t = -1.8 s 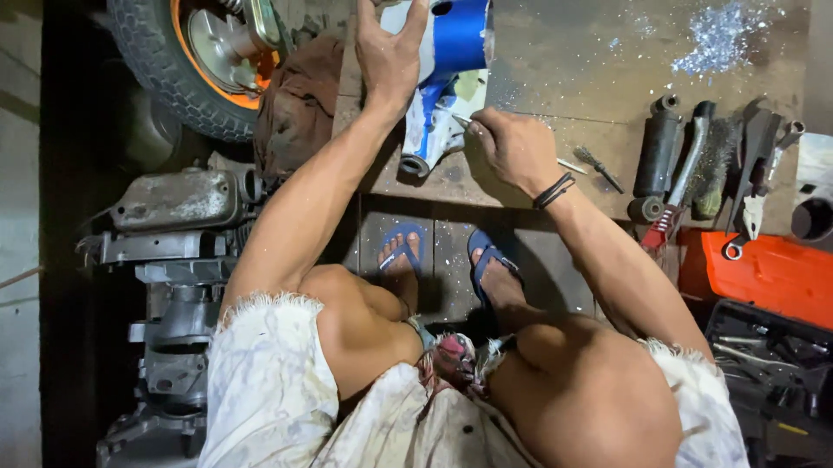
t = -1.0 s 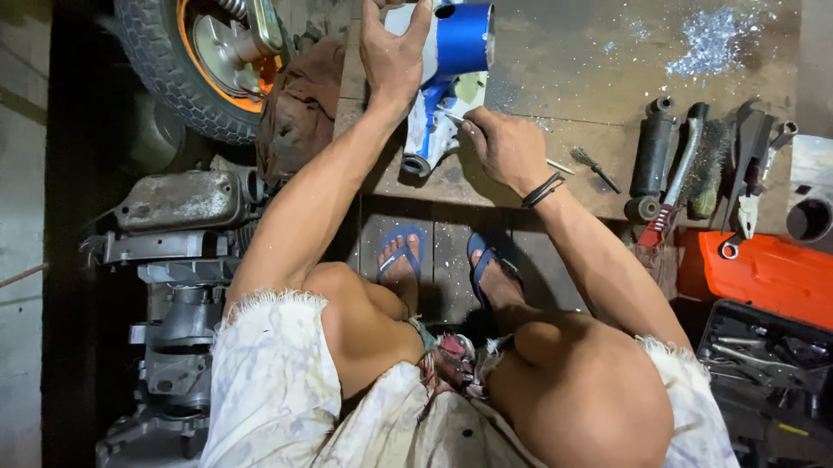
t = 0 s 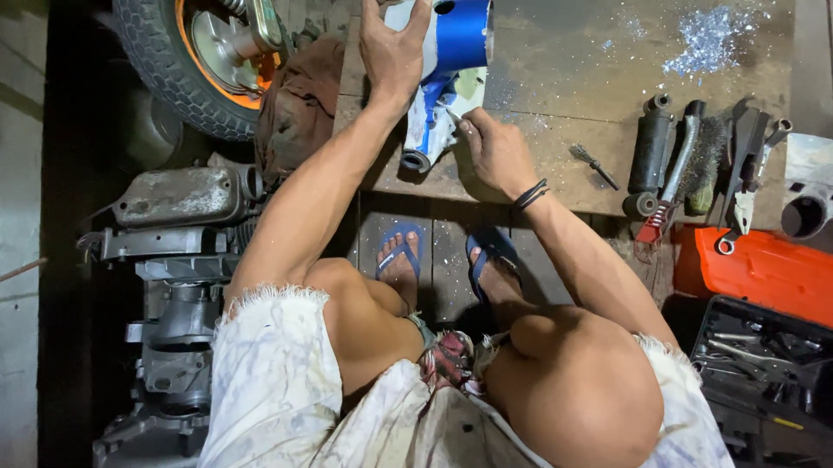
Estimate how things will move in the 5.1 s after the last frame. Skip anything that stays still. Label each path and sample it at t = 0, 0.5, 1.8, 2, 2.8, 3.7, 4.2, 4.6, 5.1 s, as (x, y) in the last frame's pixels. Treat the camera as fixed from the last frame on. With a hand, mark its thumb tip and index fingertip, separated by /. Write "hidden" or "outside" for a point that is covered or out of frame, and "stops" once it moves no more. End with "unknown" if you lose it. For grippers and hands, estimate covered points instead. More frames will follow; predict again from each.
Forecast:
blue and white scooter handlebar housing: (439, 44) (440, 47) (442, 46) (440, 48) (452, 46) (499, 53) (514, 58) (517, 56) (486, 50)
long thin metal scraper: (495, 147) (502, 149) (501, 144) (493, 147) (503, 145) (534, 137) (560, 137) (577, 129) (559, 75)
left hand: (422, 3)/outside (423, 3)/outside (426, 6)/outside (423, 4)/outside (439, 1)/outside (491, 15)/outside (513, 21)/outside (515, 22)/(524, 1) (476, 16)/outside
right hand: (465, 126)/(469, 128) (468, 124)/(473, 128) (461, 125)/(470, 128) (460, 123)/(465, 121) (474, 123)/(480, 125) (519, 124)/(520, 114) (539, 123)/(545, 123) (559, 106)/(556, 106) (539, 59)/(538, 68)

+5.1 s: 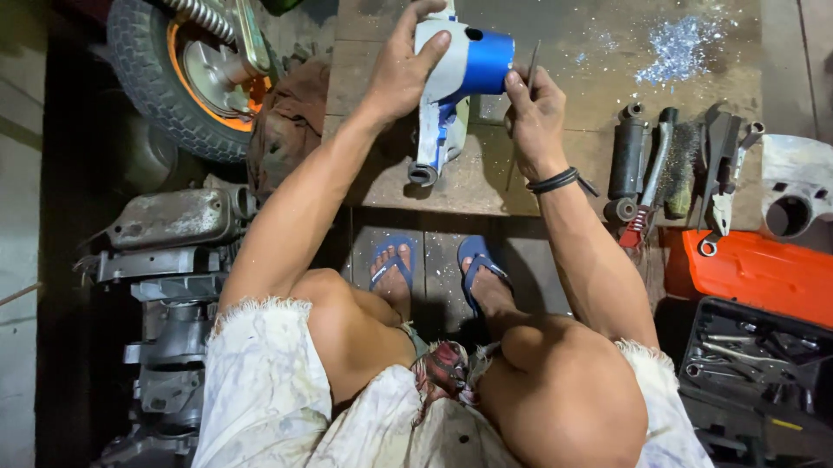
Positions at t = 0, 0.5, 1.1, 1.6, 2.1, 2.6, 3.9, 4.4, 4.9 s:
blue and white scooter handlebar housing: (458, 68) (433, 63) (453, 71) (465, 89) (470, 97) (463, 107) stops
long thin metal scraper: (530, 88) (500, 81) (527, 34) (527, 59) (579, 83) (540, 168) (598, 194) (606, 192) (595, 187)
left hand: (446, 37)/(441, 9) (414, 37)/(411, 6) (452, 95)/(427, 42) (473, 160)/(441, 94) (468, 178)/(443, 111) (470, 177)/(466, 104) (488, 160)/(483, 90) (492, 164)/(482, 91) (482, 174)/(476, 94)
right hand: (509, 74)/(510, 83) (474, 77)/(475, 66) (503, 34)/(498, 24) (502, 61)/(506, 60) (581, 77)/(571, 59) (526, 157)/(522, 137) (576, 149)/(562, 141) (590, 143)/(584, 129) (575, 145)/(582, 135)

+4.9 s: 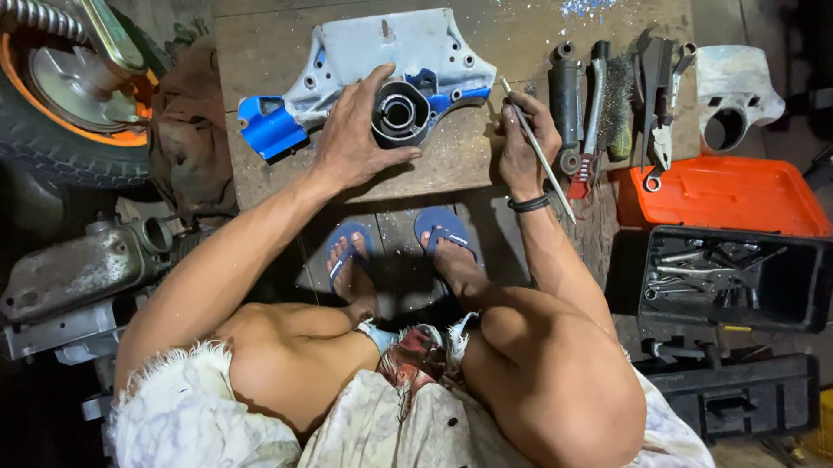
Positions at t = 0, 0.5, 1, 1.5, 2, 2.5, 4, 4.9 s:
blue and white scooter handlebar housing: (387, 86) (388, 87) (388, 86) (389, 86) (387, 85) (388, 86) (388, 85) (388, 53)
long thin metal scraper: (538, 151) (530, 153) (556, 140) (561, 117) (565, 115) (561, 135) (539, 145) (576, 104)
left hand: (418, 156)/(390, 69) (418, 157)/(396, 77) (416, 154)/(397, 79) (416, 155)/(399, 78) (415, 155)/(397, 79) (415, 155)/(397, 79) (415, 154)/(397, 78) (407, 44)/outside
right hand: (509, 108)/(515, 95) (509, 115)/(510, 98) (515, 106)/(512, 107) (510, 91)/(506, 93) (512, 91)/(505, 91) (511, 102)/(504, 98) (501, 112)/(495, 109) (524, 70)/(521, 72)

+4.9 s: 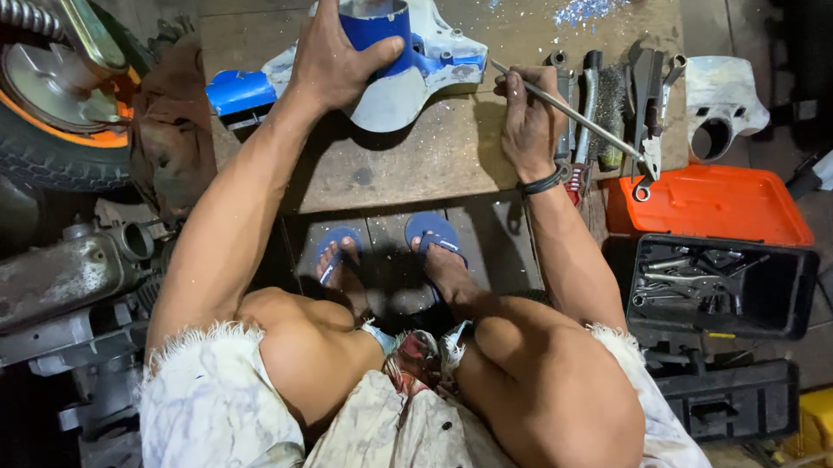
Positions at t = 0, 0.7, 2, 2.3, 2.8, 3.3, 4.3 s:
long thin metal scraper: (568, 110) (544, 120) (555, 107) (559, 120) (557, 109) (547, 112) (551, 122)
left hand: (398, 46)/outside (404, 60)/outside (403, 59)/(371, 6) stops
right hand: (516, 76)/(513, 77) (501, 84)/(498, 84) (507, 77)/(502, 80) (508, 79)/(503, 81) (508, 81)/(504, 82) stops

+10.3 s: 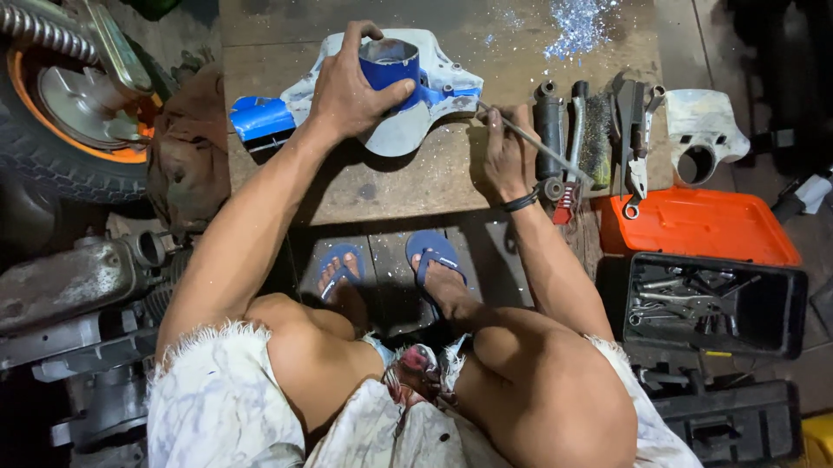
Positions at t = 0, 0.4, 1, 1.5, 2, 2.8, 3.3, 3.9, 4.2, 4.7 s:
long thin metal scraper: (535, 143) (534, 140) (529, 152) (525, 154) (527, 155) (524, 150) (519, 158) (517, 147) (504, 154) (513, 142)
right hand: (496, 111)/(493, 113) (491, 111)/(489, 115) (492, 117)/(491, 120) (489, 118)/(488, 118) (487, 116)/(488, 119) (487, 120)/(486, 121) (476, 121)/(476, 122) (479, 116)/(477, 119) (466, 121)/(464, 121) (458, 122)/(458, 121)

